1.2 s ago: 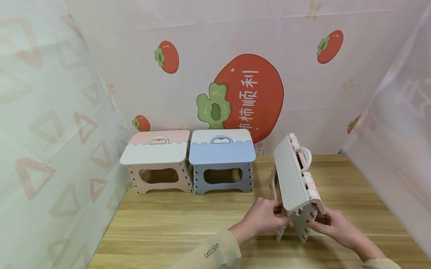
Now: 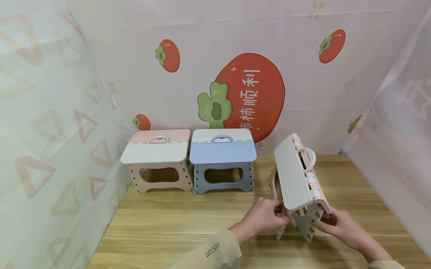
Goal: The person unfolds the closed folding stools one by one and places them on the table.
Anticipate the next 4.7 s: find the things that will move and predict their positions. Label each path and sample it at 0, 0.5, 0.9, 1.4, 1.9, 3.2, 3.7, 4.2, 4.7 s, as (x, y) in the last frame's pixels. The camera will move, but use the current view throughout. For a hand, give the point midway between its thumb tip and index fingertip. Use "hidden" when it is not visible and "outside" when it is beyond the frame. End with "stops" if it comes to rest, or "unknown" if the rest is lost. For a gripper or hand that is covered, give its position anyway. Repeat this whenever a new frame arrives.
right hand: (311, 218) (314, 216) (317, 214) (319, 213) (321, 214) (324, 214) stops

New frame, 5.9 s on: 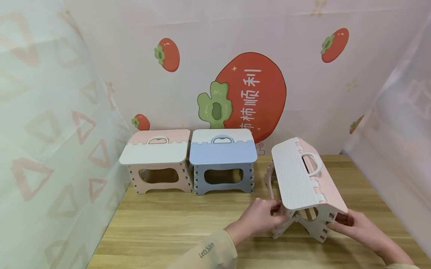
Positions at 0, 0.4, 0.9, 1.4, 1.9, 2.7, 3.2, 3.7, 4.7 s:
left hand: (285, 216) (274, 196) (282, 180) (293, 179) (299, 181) (298, 182) stops
right hand: (327, 217) (339, 209) (344, 182) (330, 177) (324, 177) unknown

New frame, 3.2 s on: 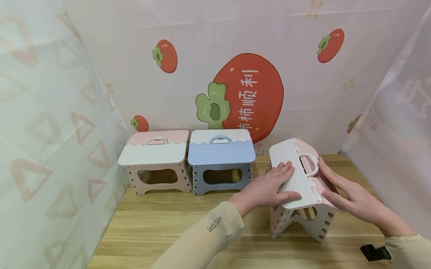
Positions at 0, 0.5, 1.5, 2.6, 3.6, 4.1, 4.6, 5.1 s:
right hand: (320, 178) (321, 179) (320, 182) (320, 185) (316, 186) (314, 186) (313, 186) (310, 187)

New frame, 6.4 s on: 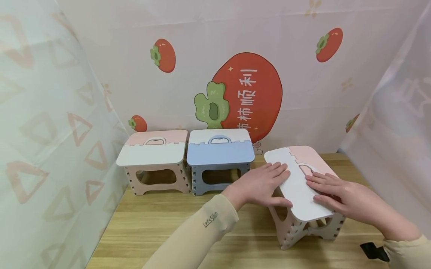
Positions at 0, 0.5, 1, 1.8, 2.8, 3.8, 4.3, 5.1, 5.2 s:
pink and white folding stool: (304, 194) (308, 193) (310, 192) (308, 190) (305, 184) (299, 175) (298, 172) (295, 166) (294, 166)
right hand: (309, 193) (309, 195) (305, 201) (309, 197) (309, 190) (312, 178) (309, 175) (306, 168) (305, 167)

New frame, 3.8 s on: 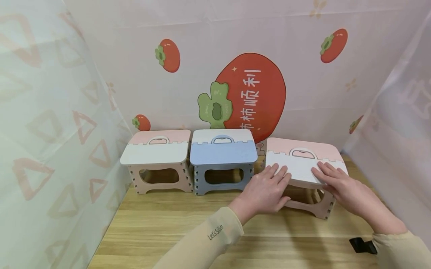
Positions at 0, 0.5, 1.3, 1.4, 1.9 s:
pink and white folding stool: (302, 176) (301, 173) (298, 167) (297, 166) hidden
left hand: (288, 186) (288, 185) (286, 179) (286, 178) unknown
right hand: (315, 179) (313, 176) (309, 169) (309, 168) unknown

